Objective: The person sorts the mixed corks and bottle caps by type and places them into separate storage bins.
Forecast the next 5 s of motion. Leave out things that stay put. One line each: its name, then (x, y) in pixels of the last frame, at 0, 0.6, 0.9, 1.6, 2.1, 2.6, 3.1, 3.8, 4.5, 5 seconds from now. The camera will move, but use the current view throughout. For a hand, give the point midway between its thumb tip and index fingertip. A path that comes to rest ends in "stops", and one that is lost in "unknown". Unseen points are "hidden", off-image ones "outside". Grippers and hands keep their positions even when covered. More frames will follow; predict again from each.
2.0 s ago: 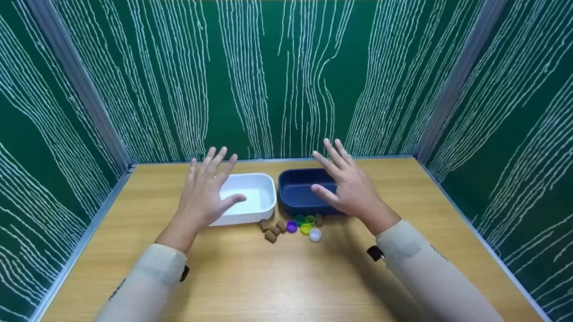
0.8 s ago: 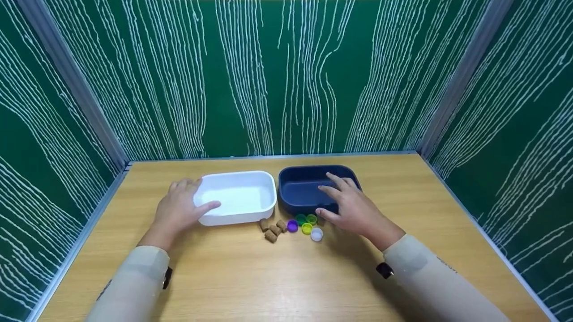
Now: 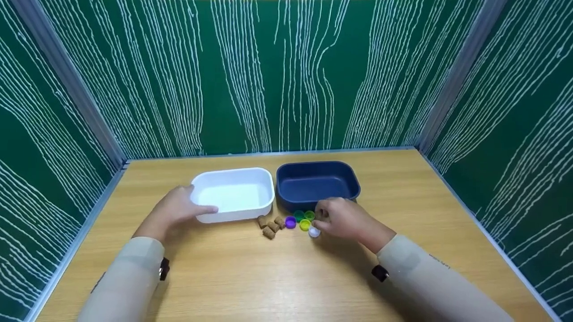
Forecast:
white bottle cap: (314, 232) (314, 229) (314, 228) (314, 227) (316, 218) (322, 192) (325, 179) (329, 172) hidden hidden
right hand: (326, 219) (324, 229) (323, 231) (323, 231) (325, 220) (331, 192) (334, 176) (340, 170) (343, 179) (343, 179)

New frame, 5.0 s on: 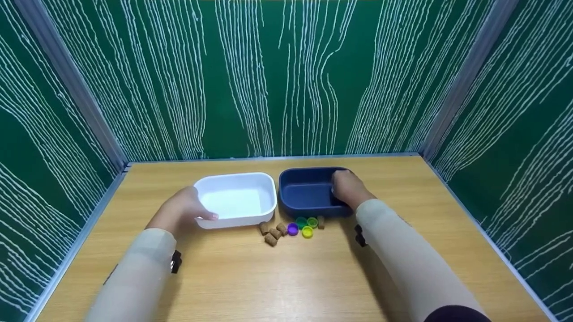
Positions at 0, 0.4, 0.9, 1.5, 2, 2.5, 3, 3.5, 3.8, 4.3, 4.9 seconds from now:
yellow bottle cap: (307, 232) (307, 232) (307, 232) (307, 232) (307, 232) hidden hidden hidden (304, 228) (305, 219) (314, 196)
right hand: (347, 185) (344, 183) (332, 184) (320, 203) (313, 222) (317, 229) (317, 229) (317, 229) (315, 227) (314, 220) (322, 197)

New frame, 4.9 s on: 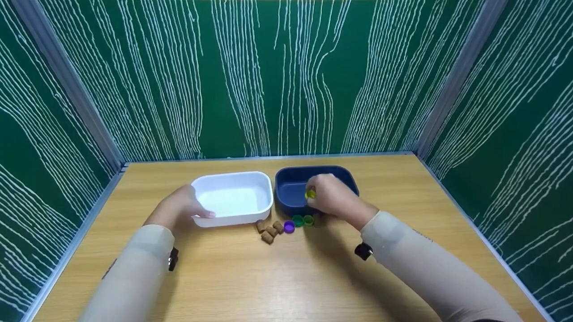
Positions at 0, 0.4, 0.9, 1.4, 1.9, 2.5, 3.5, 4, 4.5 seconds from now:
yellow bottle cap: (311, 193) (320, 185) (327, 186) (326, 191) hidden hidden hidden (325, 194) (325, 194)
right hand: (318, 194) (330, 185) (335, 187) (338, 189) (338, 190) (337, 190) (304, 195) (296, 214) (296, 224)

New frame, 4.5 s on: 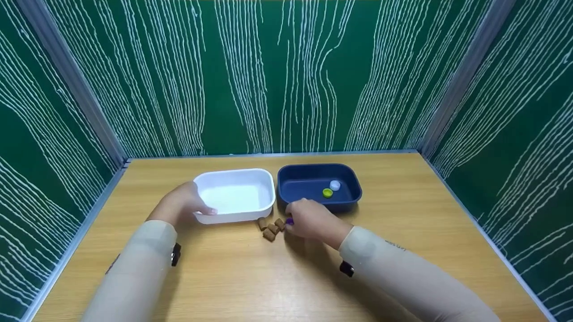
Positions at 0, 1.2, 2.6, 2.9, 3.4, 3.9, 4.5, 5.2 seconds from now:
purple bottle cap: (289, 222) (289, 223) (301, 191) (308, 183) (314, 182) (315, 188) hidden hidden
right hand: (299, 222) (303, 224) (307, 192) (316, 184) (322, 181) (327, 186) (325, 186) (309, 193)

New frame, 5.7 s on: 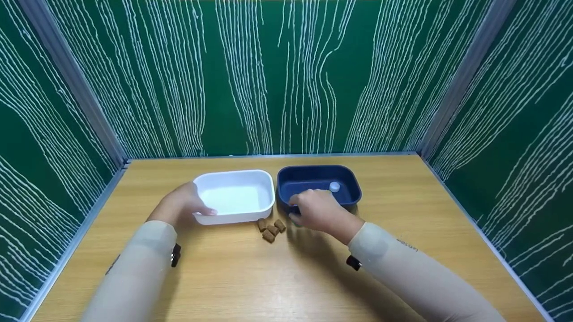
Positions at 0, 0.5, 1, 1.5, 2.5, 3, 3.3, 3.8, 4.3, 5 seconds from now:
dark green bottle cap: (298, 219) (298, 219) hidden hidden (292, 207) (296, 192) (299, 188) (301, 189) (302, 195) (302, 195)
right hand: (301, 210) (307, 219) (310, 219) (310, 222) (302, 208) (305, 190) (310, 186) (311, 187) (317, 192) (314, 192)

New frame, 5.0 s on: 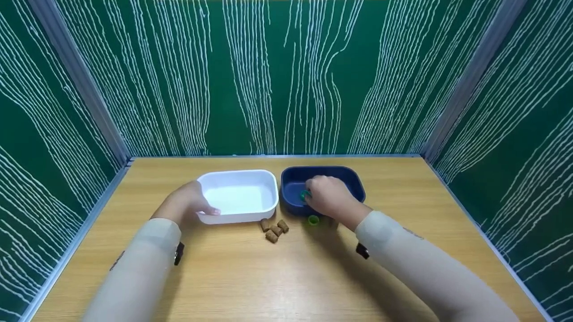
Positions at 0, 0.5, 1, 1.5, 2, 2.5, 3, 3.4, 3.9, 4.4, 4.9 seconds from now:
lime green bottle cap: (313, 220) hidden hidden hidden (305, 229) (307, 225) (317, 190) (322, 181) (325, 183) (323, 187) (323, 187)
right hand: (317, 193) (323, 216) (324, 222) (325, 222) (318, 223) (315, 225) (324, 193) (332, 180) (337, 181) (336, 184) (338, 188)

